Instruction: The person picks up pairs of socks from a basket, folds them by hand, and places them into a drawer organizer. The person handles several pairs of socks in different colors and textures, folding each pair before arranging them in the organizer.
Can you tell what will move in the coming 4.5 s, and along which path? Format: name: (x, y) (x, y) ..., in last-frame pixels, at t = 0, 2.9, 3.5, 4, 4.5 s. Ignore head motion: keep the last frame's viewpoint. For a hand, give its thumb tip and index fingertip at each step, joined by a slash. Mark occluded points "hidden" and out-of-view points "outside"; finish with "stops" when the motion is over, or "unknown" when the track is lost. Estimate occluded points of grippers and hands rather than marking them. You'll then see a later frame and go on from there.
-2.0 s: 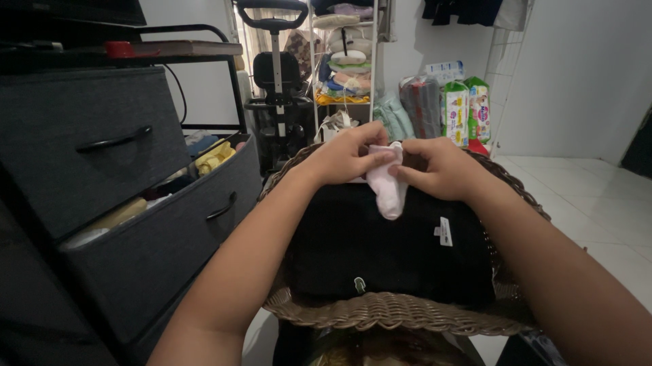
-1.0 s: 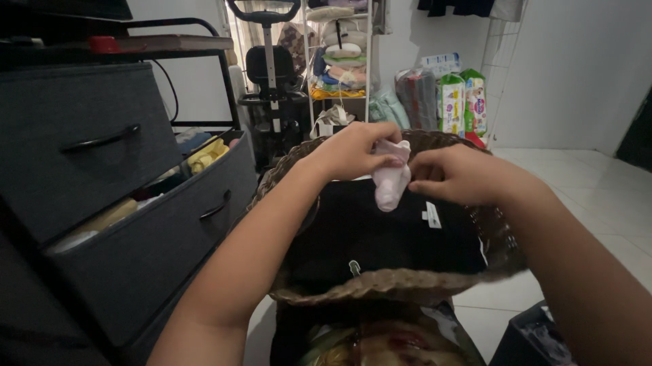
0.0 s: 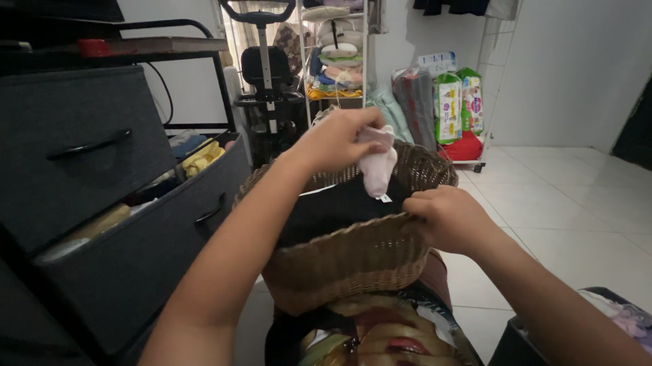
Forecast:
brown wicker basket: (348, 229) (282, 166) stops
gray fabric drawer organizer: (586, 330) (561, 255) (401, 201) (395, 224) (386, 225)
pale pink baby sock: (378, 161) (377, 290) (287, 299) (272, 317) (343, 248)
pale pink baby sock: (375, 161) (375, 290) (285, 299) (269, 317) (339, 248)
left hand: (387, 153)/(381, 135) (374, 258)/(391, 244) (278, 277)/(289, 272) (270, 289)/(281, 294) (338, 226)/(335, 217)

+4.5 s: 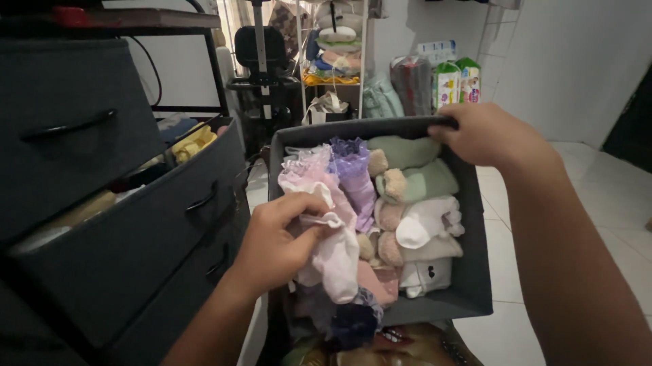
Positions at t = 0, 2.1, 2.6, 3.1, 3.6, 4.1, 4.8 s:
pale pink baby sock: (336, 249) (369, 238) (372, 242) (367, 235) (385, 242) (395, 250) (415, 228)
pale pink baby sock: (332, 249) (352, 242) (353, 247) (349, 240) (367, 247) (363, 248) (362, 228)
left hand: (332, 227)/(329, 218) (364, 274)/(362, 244) (361, 277)/(365, 246) (366, 275)/(358, 242) (378, 283)/(370, 247) (354, 272)/(357, 250) (366, 279)/(367, 239)
right hand: (433, 128)/(438, 128) (544, 309)/(522, 260) unknown

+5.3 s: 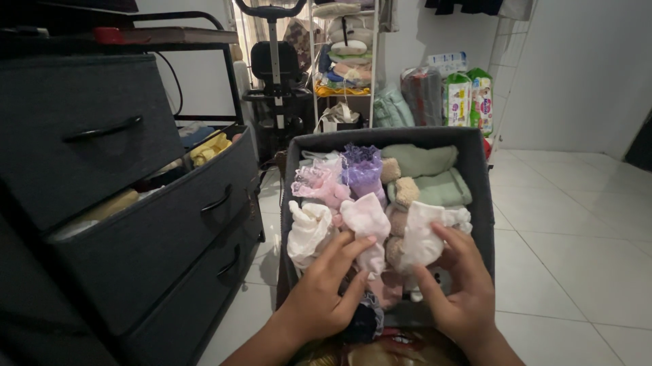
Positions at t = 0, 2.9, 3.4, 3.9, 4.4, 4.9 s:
pale pink baby sock: (421, 236) (385, 252) (389, 252) (391, 248) (398, 236) (407, 235)
pale pink baby sock: (368, 232) (380, 252) (384, 251) (386, 248) (393, 236) (403, 235)
left hand: (365, 275)/(373, 240) (381, 289)/(379, 266) (384, 291)/(384, 265) (386, 290)/(386, 265) (394, 278)/(393, 246) (387, 285)/(396, 246)

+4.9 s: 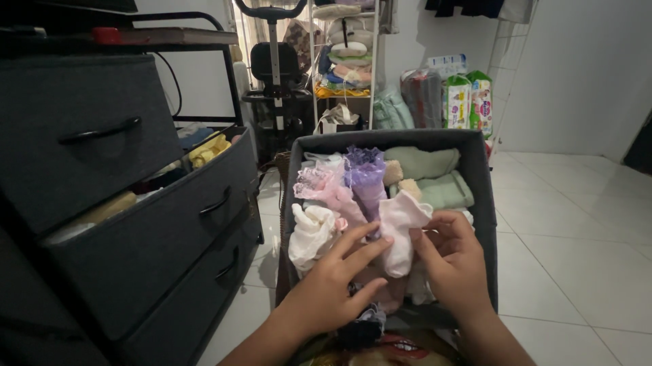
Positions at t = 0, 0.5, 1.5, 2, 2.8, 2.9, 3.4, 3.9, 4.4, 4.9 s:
pale pink baby sock: (402, 232) (421, 215) (425, 211) (419, 219) (415, 219) (416, 219) (413, 220) (407, 216) (406, 221) (422, 229)
pale pink baby sock: (398, 232) (417, 213) (421, 211) (413, 217) (407, 217) (408, 217) (405, 218) (399, 216) (398, 215) (387, 200)
left hand: (382, 280)/(391, 241) (379, 281)/(393, 249) (414, 223)/(419, 196) (430, 267)/(422, 205) (402, 242)/(401, 200) (399, 240)/(405, 210) (395, 249)/(402, 220) (401, 258)/(401, 212) (399, 248)/(401, 208) (386, 238)/(388, 198)
right hand: (414, 233)/(423, 224) (432, 223)/(443, 216) (439, 212)/(445, 203) (428, 226)/(432, 220) (420, 232)/(423, 225) (419, 232)/(421, 227) (421, 235)/(416, 226) (417, 242)/(412, 226) (409, 243)/(431, 200) (434, 242)/(463, 197)

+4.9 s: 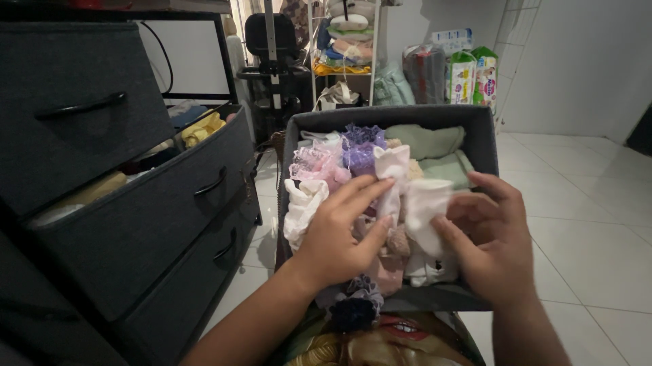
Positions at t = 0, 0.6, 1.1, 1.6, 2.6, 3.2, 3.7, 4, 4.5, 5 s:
pale pink baby sock: (427, 213) (417, 269) (428, 275) (428, 275) hidden hidden hidden hidden hidden hidden
pale pink baby sock: (391, 183) (394, 183) (399, 190) (423, 217) (422, 268) (408, 269) (438, 273) stops
gray lace piece with navy flower: (352, 302) (352, 302) (352, 302) (352, 302) (352, 302) (352, 302) (355, 287) (387, 260) (412, 243) (418, 229)
left hand: (388, 222)/(391, 180) (389, 225)/(394, 183) (392, 226)/(399, 192) (402, 250)/(421, 221) (309, 267)/(336, 254) (323, 269)/(347, 259) (333, 270)/(355, 261) (354, 261)/(379, 243) (395, 263)/(405, 223) (392, 250)/(406, 231)
right hand: (437, 226)/(470, 179) (441, 263)/(431, 267) (438, 250)/(432, 244) (439, 233)/(448, 198) (439, 262)/(438, 272) (414, 274)/(422, 280) (385, 309)/(370, 299) (412, 272)/(406, 255) (428, 253)/(434, 224) (449, 216)/(456, 212)

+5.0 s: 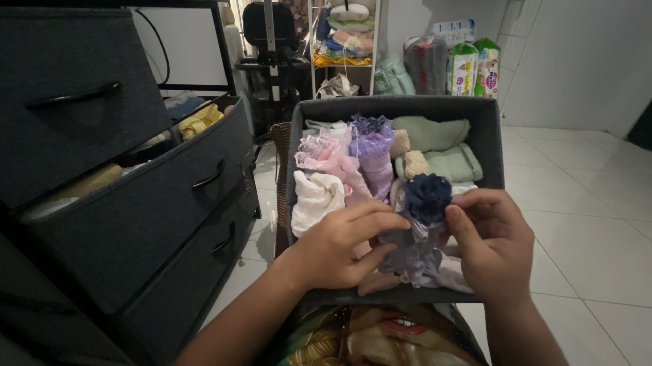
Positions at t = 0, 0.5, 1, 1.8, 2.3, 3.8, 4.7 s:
gray lace piece with navy flower: (421, 224) (420, 226) (412, 216) (412, 214) (408, 229) (392, 234) (408, 232)
left hand: (392, 245)/(407, 226) (394, 264)/(412, 213) (392, 256)/(405, 191) (383, 247)/(404, 212) (379, 256)/(410, 229) (389, 240)/(390, 205) (394, 245)/(403, 207)
right hand: (450, 211)/(457, 206) (429, 229)/(452, 200) (406, 244)/(433, 195) (433, 229)/(433, 193) (442, 217)/(436, 209) (403, 243)/(395, 227) (414, 243)/(408, 223)

